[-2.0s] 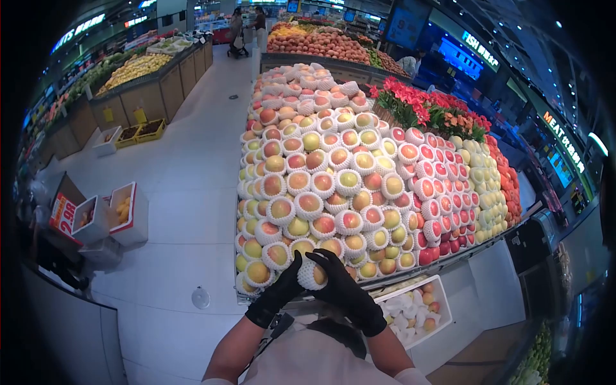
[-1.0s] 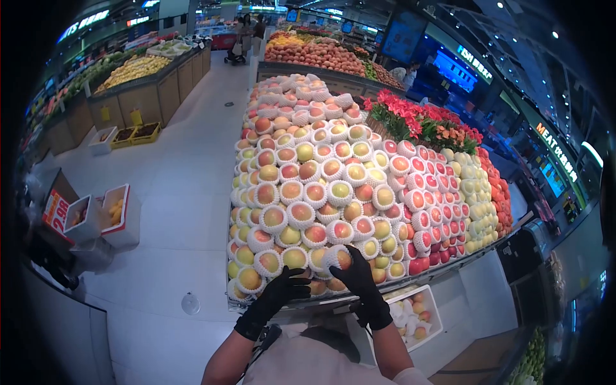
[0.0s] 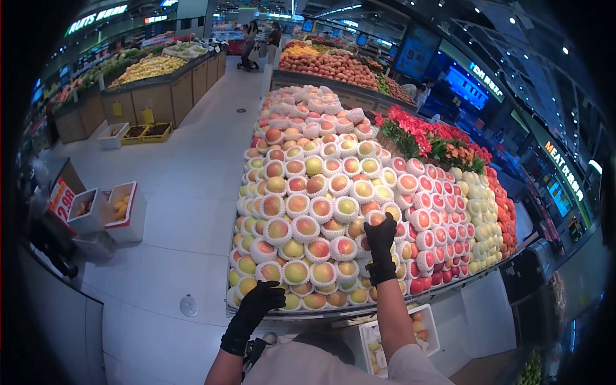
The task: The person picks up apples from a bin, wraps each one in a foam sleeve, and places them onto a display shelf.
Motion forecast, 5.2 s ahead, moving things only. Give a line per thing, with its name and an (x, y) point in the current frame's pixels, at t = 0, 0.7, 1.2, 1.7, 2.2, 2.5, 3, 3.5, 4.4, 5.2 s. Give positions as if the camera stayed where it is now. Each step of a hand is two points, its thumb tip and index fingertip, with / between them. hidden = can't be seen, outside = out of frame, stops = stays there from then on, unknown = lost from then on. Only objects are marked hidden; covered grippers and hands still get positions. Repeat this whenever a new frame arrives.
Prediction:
left hand: (268, 290)/(277, 284) (269, 290)/(279, 286) (271, 293)/(281, 288) (264, 283)/(263, 291) (279, 285)/(274, 296) (290, 287)/(288, 295) (329, 299)/(326, 302) (343, 300)/(345, 304) (349, 315)/(350, 319) (352, 317)/(353, 319)
right hand: (367, 224)/(387, 213) (372, 227)/(393, 213) (371, 235)/(390, 218) (376, 283)/(377, 288) (382, 337)/(379, 335) (387, 342)/(383, 336) (387, 351)/(385, 350) (379, 355)/(380, 354) (414, 344)/(424, 346) (419, 347)/(417, 347)

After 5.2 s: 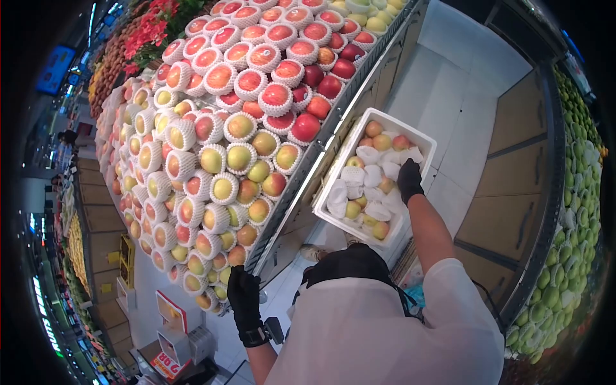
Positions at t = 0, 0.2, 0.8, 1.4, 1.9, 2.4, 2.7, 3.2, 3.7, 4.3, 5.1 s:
red-yellow apple: hidden hidden (372, 154) (282, 223) (271, 245) (269, 249) (272, 235) (272, 242) (258, 248) (274, 247) (271, 262)
left hand: (242, 271)/(245, 270) (248, 273)/(248, 271) (256, 261)/(254, 256) (256, 248)/(270, 233) (283, 255)/(269, 235) (284, 250)/(269, 232) (268, 251)/(265, 231) (265, 252)/(259, 234) (260, 257)/(251, 238) (268, 253)/(276, 246) (274, 277)/(272, 247)
right hand: (406, 166)/(404, 165) (399, 173)/(402, 170) (363, 162)/(372, 145) (283, 247)/(276, 199) (274, 268)/(259, 228) (273, 273)/(258, 234) (272, 257)/(270, 217) (273, 266)/(264, 230) (272, 258)/(261, 227) (273, 231)/(274, 231) (356, 225)/(350, 220)

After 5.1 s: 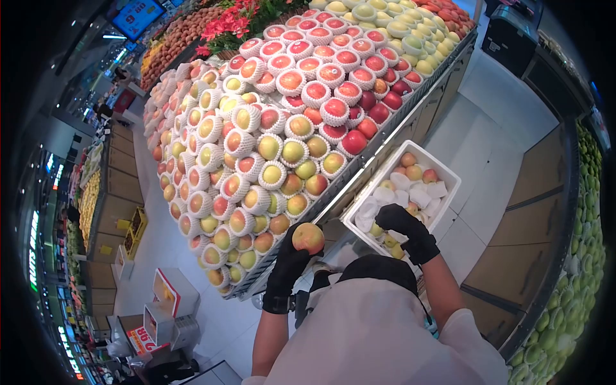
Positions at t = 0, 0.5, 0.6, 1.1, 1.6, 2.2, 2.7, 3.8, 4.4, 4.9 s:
red-yellow apple: (308, 239) (298, 248) (297, 250) (299, 244) (313, 233) (311, 231) (308, 228) (315, 213) (313, 216) (311, 217)
white foam net sleeve: (384, 195) (384, 195) (384, 195) (367, 193) (347, 207) (318, 210) (314, 210) (312, 206) (311, 212) (311, 217)
left hand: (309, 251)/(310, 228) (306, 254)/(305, 244) (301, 255)/(302, 245) (308, 256)/(303, 236) (322, 248)/(311, 221) (321, 241)/(313, 221) (320, 234)/(310, 220) (305, 225)/(294, 212) (306, 226)/(296, 207) (306, 226)/(299, 207)
right hand: (384, 229)/(380, 223) (379, 218)/(373, 207) (375, 217)/(368, 206) (375, 192)/(375, 183) (347, 198)/(349, 191) (329, 211)/(333, 203) (336, 217)/(324, 210) (309, 227)/(318, 198) (314, 231)/(319, 200) (325, 211)/(333, 192)

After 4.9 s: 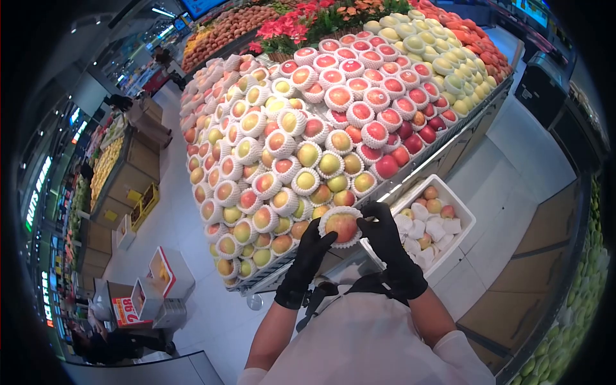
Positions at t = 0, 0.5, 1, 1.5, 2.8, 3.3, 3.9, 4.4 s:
red-yellow apple: (341, 227) (337, 228) (340, 227) (326, 234) (258, 242) (254, 206) (240, 180) (241, 179)
white foam net sleeve: (341, 227) (337, 228) (339, 227) (323, 235) (257, 242) (254, 206) (241, 181) (243, 179)
left hand: (335, 234)/(331, 216) (337, 232)/(329, 216) (334, 228)/(333, 216) (326, 238)/(320, 222) (244, 256)/(248, 238) (220, 248)/(229, 238) (211, 248)/(220, 239) (213, 246)/(221, 237)
right hand: (355, 224)/(364, 208) (354, 226)/(358, 219) (337, 246)/(345, 203) (327, 246)/(329, 214) (243, 263)/(250, 228) (247, 222)/(243, 191) (240, 188)/(225, 172) (245, 183)/(233, 163)

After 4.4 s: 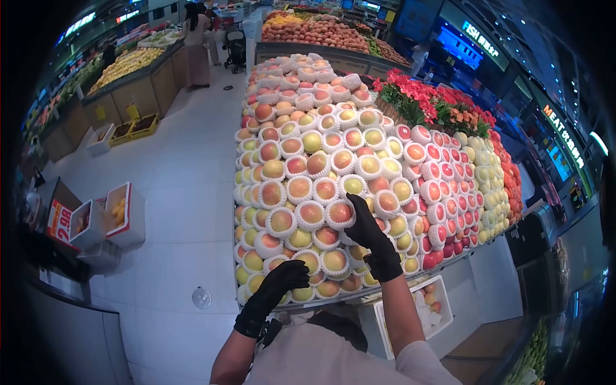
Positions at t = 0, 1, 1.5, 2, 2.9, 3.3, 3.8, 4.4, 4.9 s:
left hand: (295, 274)/(302, 266) (298, 272)/(304, 271) (298, 275)/(294, 275) (300, 261)/(295, 269) (359, 283)/(352, 291) (354, 285)/(348, 297) (357, 295)/(352, 307) (354, 311)/(348, 323) (360, 310)/(359, 320)
right hand: (347, 223)/(350, 198) (389, 282)/(391, 288) (398, 294)/(401, 301) (406, 316)/(406, 318) (411, 338)/(411, 341) (408, 337)/(408, 340) (410, 323)/(407, 323) (405, 304)/(406, 300) (403, 313)/(403, 313)

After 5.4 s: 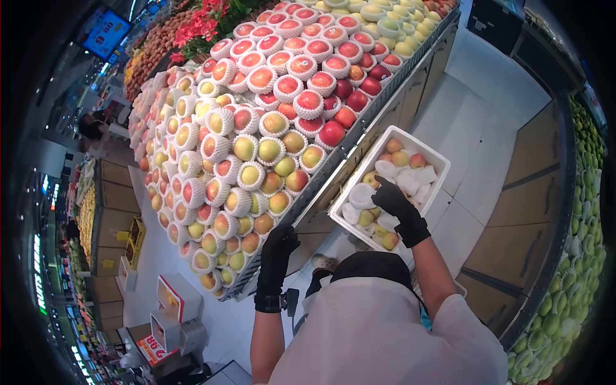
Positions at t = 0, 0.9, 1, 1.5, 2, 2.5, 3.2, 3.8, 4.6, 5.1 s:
white foam net sleeve: (362, 196) (326, 212) (322, 217) (312, 222) (309, 230) (299, 241) (289, 245) (288, 242) (282, 213) (292, 199)
yellow-green apple with red blush: (371, 179) (371, 179) (371, 179) (371, 179) (371, 179) (371, 179) (369, 179) (368, 179) (372, 185) (338, 207)
left hand: (282, 237)/(286, 227) (315, 223)/(312, 208) (314, 224)/(309, 211) (302, 232)/(303, 223) (299, 241)/(291, 230) (287, 246)/(283, 241) (278, 248)/(275, 243) (278, 243)/(276, 241) (290, 233)/(288, 224) (305, 224)/(295, 208)
right hand: (374, 197)/(374, 183) (336, 212)/(343, 208) (333, 220)/(339, 220) (342, 221)/(341, 220) (377, 220)/(373, 211) (370, 202)/(370, 193) (364, 187)/(377, 172) (361, 186)/(371, 180) (374, 186)/(373, 181) (343, 207)/(339, 195)

